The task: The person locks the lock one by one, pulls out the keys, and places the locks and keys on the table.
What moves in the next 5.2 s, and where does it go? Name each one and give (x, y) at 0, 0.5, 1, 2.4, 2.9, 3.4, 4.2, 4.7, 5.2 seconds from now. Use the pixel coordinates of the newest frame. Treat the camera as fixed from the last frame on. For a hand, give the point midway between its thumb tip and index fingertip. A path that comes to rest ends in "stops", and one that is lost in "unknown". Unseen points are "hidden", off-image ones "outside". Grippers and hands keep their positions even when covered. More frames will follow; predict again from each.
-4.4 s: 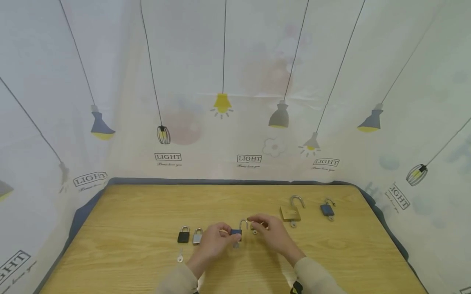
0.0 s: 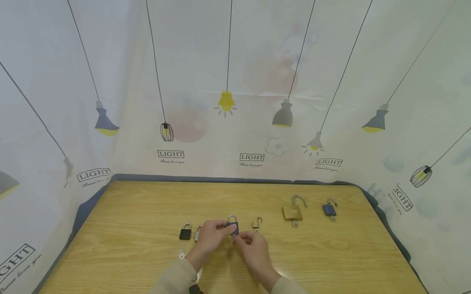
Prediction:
blue padlock: (233, 228) (233, 229) (234, 229) (230, 225) (223, 220) (218, 229) (217, 235) stops
silver key: (234, 238) (234, 239) (235, 240) (236, 247) (237, 246) (235, 248) (234, 249) (232, 251) (223, 250)
left hand: (236, 221) (236, 222) (238, 223) (233, 218) (225, 215) (221, 225) (219, 228) (218, 233) (211, 222)
right hand: (235, 232) (234, 233) (236, 235) (236, 244) (238, 243) (236, 247) (235, 247) (234, 249) (225, 248)

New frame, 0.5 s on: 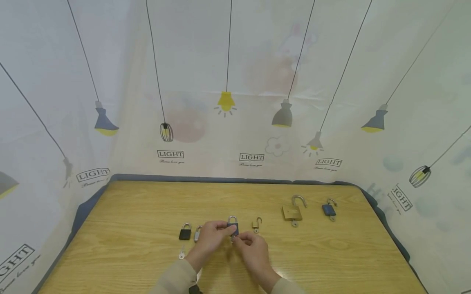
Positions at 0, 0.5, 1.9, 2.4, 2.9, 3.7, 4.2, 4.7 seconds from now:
blue padlock: (233, 229) (234, 230) (230, 225) (222, 220) (217, 229) (217, 235) stops
silver key: (234, 239) (235, 240) (236, 247) (237, 246) (235, 248) (233, 249) (232, 251) (223, 250)
left hand: (236, 222) (238, 223) (233, 219) (224, 215) (221, 225) (219, 228) (217, 233) (211, 222)
right hand: (234, 233) (236, 235) (236, 244) (238, 243) (236, 247) (235, 247) (233, 249) (225, 248)

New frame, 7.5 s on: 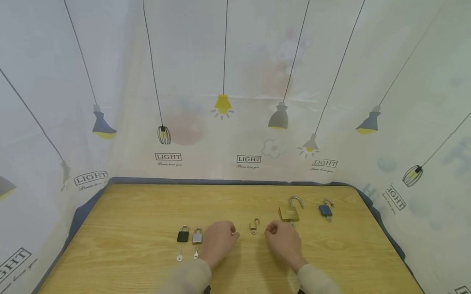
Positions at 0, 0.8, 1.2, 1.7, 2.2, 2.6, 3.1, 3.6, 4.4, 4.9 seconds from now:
small brass padlock: (252, 226) (255, 223) (254, 227) (254, 229) (252, 230) (248, 232) stops
small silver key: (253, 232) hidden hidden hidden hidden (246, 242) (247, 245) stops
left hand: (238, 229) (253, 222) (250, 225) (249, 226) (248, 229) (248, 230) (248, 233) stops
right hand: (265, 228) (275, 227) (273, 226) (271, 226) (267, 224) (260, 222) (253, 223) (250, 222) stops

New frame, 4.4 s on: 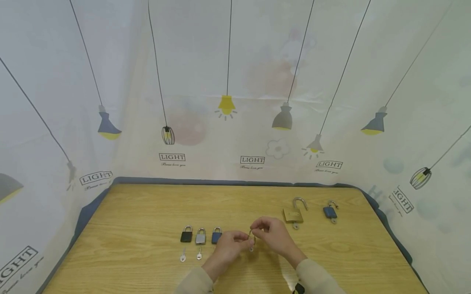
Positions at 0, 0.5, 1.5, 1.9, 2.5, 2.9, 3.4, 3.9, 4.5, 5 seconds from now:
small brass padlock: (251, 238) (251, 237) (249, 236) (249, 236) (247, 236) (248, 235) (245, 233) stops
small silver key: (252, 248) (251, 248) (249, 248) (250, 247) (249, 247) (248, 247) (246, 242) stops
left hand: (252, 235) (252, 235) (251, 234) (251, 234) (250, 234) (250, 234) (247, 228) stops
right hand: (251, 225) (251, 226) (249, 226) (249, 227) (247, 227) (249, 227) (255, 232) (248, 236) stops

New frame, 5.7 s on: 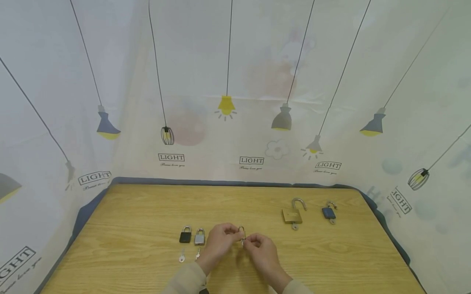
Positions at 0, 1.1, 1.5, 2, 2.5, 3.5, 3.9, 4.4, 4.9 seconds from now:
small brass padlock: (241, 234) (231, 231) (230, 237) (234, 241) stops
small silver key: (244, 243) (244, 245) (244, 247) (244, 249) (244, 250) (234, 252) (234, 253) (232, 256) (232, 257)
left hand: (243, 229) (233, 227) (232, 233) (233, 238) (232, 238) (222, 233) stops
right hand: (244, 237) (245, 243) (245, 245) (245, 246) (245, 247) (237, 250) stops

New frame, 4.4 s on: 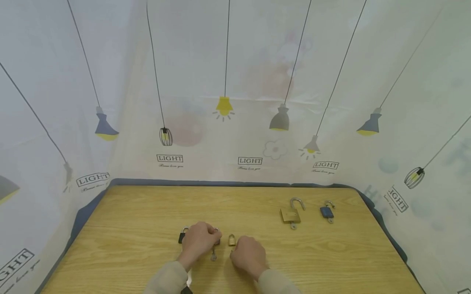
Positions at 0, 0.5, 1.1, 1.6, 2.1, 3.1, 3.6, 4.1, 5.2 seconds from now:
large brass padlock with key: (291, 216) (291, 216) (291, 216) (291, 216) (291, 216) (290, 214) (289, 212) (289, 213) (253, 233)
left hand: (219, 234) (219, 235) (226, 232) (236, 233) (245, 237) (244, 239) (243, 239) (241, 238) (241, 210)
right hand: (239, 252) (239, 251) (246, 243) (280, 229) (298, 217) (287, 217) (287, 212) (287, 212) (249, 230)

